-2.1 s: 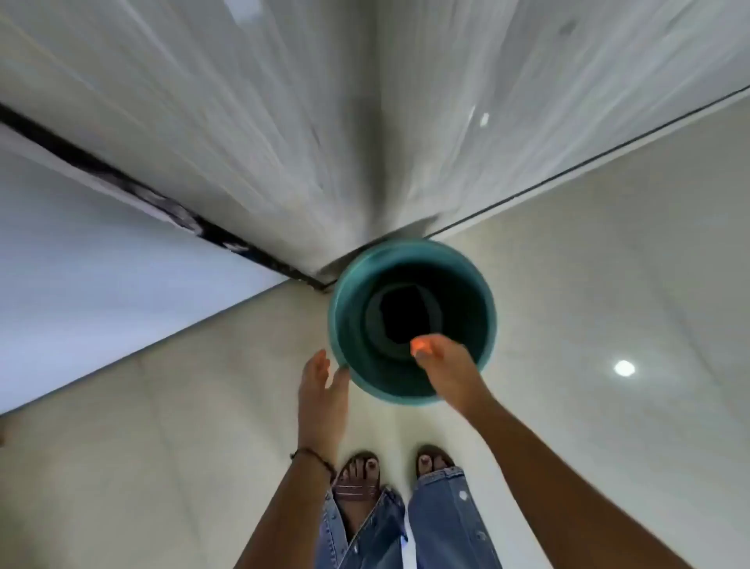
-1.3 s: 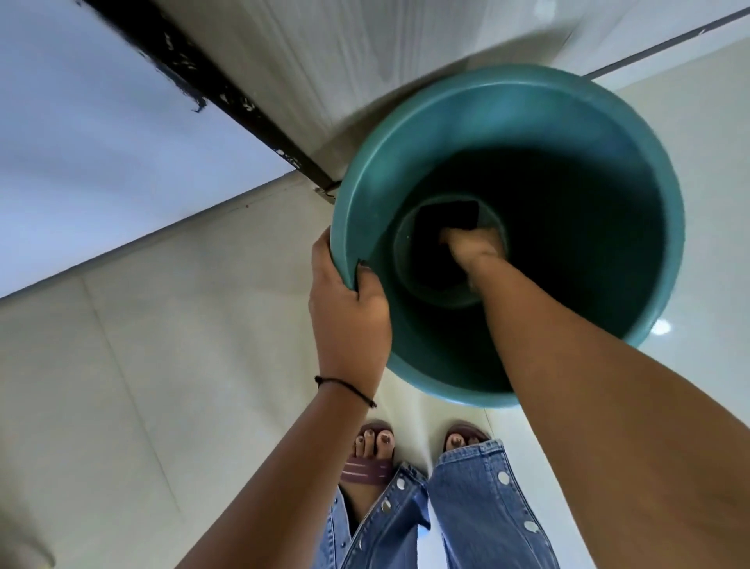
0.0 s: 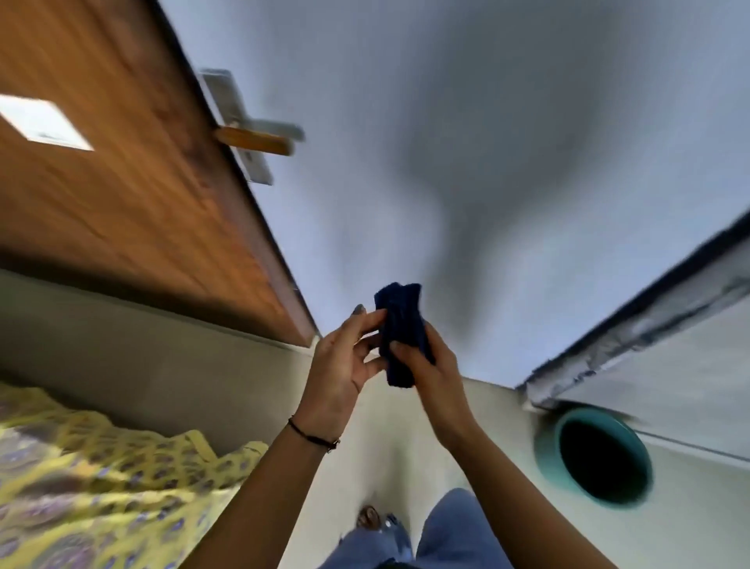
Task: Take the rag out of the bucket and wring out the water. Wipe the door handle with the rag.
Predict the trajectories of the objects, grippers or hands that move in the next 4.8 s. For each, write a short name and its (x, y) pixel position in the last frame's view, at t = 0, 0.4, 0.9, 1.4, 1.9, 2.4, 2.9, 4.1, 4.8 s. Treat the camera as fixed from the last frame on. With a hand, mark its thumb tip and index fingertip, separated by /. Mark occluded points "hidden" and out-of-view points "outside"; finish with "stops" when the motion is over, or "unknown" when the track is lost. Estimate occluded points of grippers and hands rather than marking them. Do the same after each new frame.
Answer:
dark blue rag: (401, 332) (292, 229) (224, 94) (203, 112) (211, 123) (220, 127) (261, 139) (212, 145) (256, 180)
left hand: (362, 312)/(386, 314) (195, 214)/(219, 209) (161, 103)/(118, 58) (161, 115)/(114, 55) (173, 120)/(127, 60) (171, 115)/(125, 58) (173, 116)/(127, 59) stops
right hand: (394, 344)/(394, 313) (298, 228)/(302, 217) (244, 123)/(246, 85) (212, 135)/(229, 118) (225, 128)/(244, 119) (230, 144)/(254, 128) (268, 141)/(291, 135) (238, 143)/(248, 134) (280, 167)/(298, 179)

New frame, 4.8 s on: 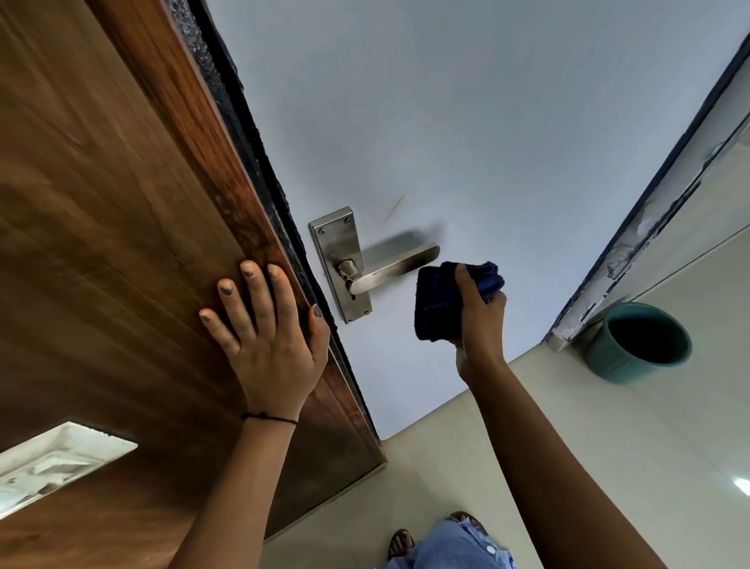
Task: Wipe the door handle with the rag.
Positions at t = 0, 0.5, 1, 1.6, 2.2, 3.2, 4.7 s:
dark blue rag: (451, 300) (369, 302) (361, 302) (464, 267) (377, 273) (417, 257) (365, 300)
right hand: (458, 271)/(466, 273) (349, 319)/(367, 283) (352, 320)/(361, 285) (456, 274)/(471, 256) (382, 282)/(371, 239) (421, 270)/(421, 231) (377, 298)/(378, 275)

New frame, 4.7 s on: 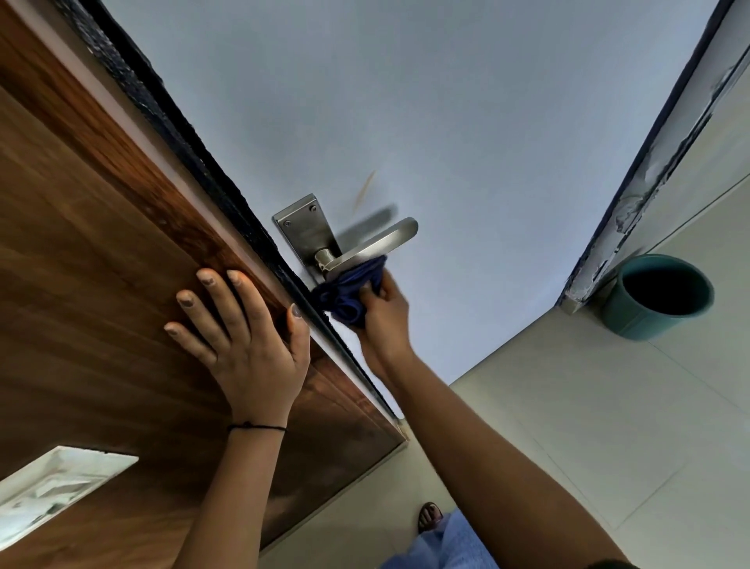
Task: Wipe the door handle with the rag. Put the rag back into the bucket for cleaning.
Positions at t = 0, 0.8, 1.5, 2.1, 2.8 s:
dark blue rag: (349, 291) (716, 266) outside outside (634, 312)
left hand: (285, 303)/(226, 269) (707, 260)/(695, 258) outside (732, 238)/(724, 242) (625, 313)/(617, 314)
right hand: (362, 287)/(361, 263) (702, 268)/(719, 206) outside outside (647, 308)/(644, 309)

